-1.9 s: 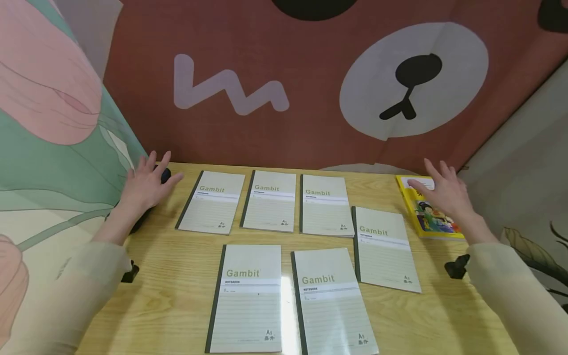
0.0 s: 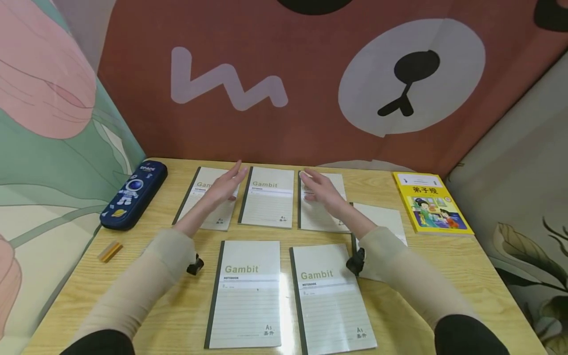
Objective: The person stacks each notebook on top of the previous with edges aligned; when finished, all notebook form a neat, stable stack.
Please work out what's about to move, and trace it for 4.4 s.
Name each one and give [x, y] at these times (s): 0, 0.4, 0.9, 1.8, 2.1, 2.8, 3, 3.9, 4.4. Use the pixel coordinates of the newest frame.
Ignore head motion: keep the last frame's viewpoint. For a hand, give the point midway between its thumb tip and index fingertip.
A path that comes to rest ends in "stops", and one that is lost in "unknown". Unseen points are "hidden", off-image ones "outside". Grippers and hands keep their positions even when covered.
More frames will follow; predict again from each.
white Gambit notebook: [267, 197] [267, 197] [267, 198] [285, 190] [302, 190] [324, 200] stops
left hand: [245, 163] [249, 168] [248, 174] [262, 179] [279, 181] [302, 191] stops
right hand: [306, 171] [297, 175] [299, 178] [309, 183] [326, 183] [347, 193] [347, 195] [352, 199] [347, 199]

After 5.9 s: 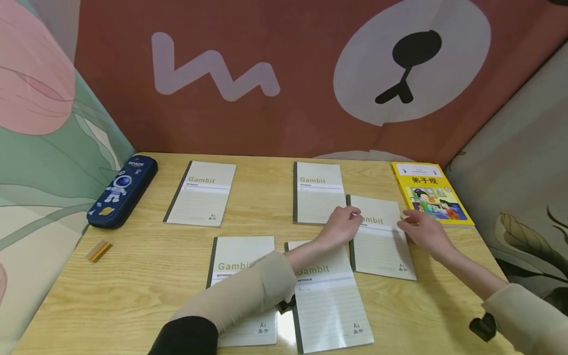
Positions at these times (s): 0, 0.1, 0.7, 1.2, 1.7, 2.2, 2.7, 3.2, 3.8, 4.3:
white Gambit notebook: [380, 237] [380, 237] [386, 234] [385, 218] [356, 195] [330, 188] [322, 189] stops
left hand: [363, 214] [364, 214] [360, 209] [356, 204] [328, 185] [306, 179] [299, 180] stops
right hand: [404, 219] [404, 220] [411, 223] [409, 204] [379, 180] [354, 176] [345, 179] stops

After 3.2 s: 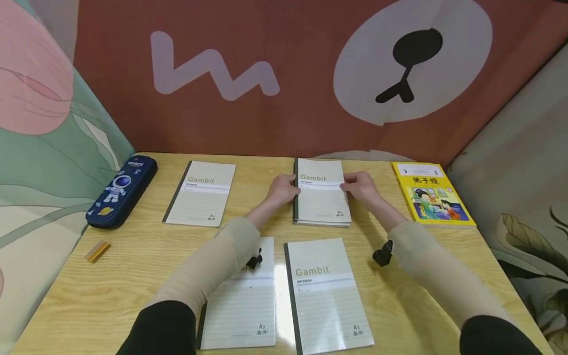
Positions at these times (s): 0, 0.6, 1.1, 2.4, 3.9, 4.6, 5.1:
white Gambit notebook: [327, 293] [327, 293] [327, 293] [327, 293] [328, 285] [322, 230] [321, 199]
left hand: [298, 181] [298, 183] [298, 184] [292, 219] [294, 255] [291, 207] [292, 182]
right hand: [345, 180] [345, 182] [344, 182] [359, 216] [351, 252] [347, 206] [348, 182]

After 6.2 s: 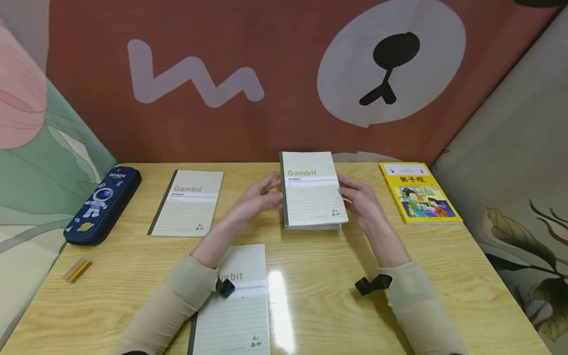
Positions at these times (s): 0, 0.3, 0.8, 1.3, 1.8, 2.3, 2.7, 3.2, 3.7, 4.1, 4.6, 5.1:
left hand: [280, 183] [281, 185] [286, 191] [287, 192] unknown
right hand: [341, 181] [339, 183] [339, 188] [338, 190] [339, 189] [338, 189] [338, 190] [341, 186] [323, 188] [288, 225] [264, 257] [268, 260]

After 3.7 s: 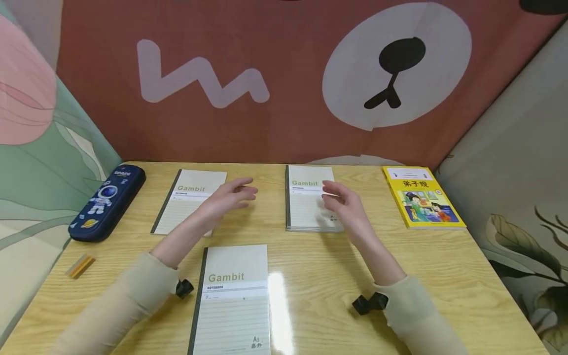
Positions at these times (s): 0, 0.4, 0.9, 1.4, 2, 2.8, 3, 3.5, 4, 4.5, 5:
white Gambit notebook: [233, 301] [233, 301] [233, 301] [232, 298] [245, 259] [299, 184] [309, 179] [316, 185] [314, 188] stops
left hand: [255, 186] [222, 213] [202, 248] [208, 250] [225, 221] [268, 162] [280, 164] [287, 175] [288, 182] stops
right hand: [326, 190] [291, 226] [267, 258] [270, 260] [282, 239] [329, 170] [341, 168] [342, 174] [340, 179] stops

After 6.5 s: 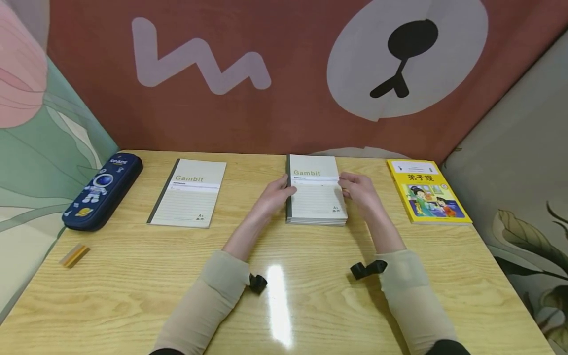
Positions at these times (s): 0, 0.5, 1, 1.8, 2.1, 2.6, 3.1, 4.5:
left hand: [293, 180] [293, 180] [293, 180] [281, 167] [253, 160] [192, 161] [161, 166] [164, 174]
right hand: [342, 177] [343, 177] [343, 177] [346, 167] [328, 163] [270, 165] [227, 173] [215, 192]

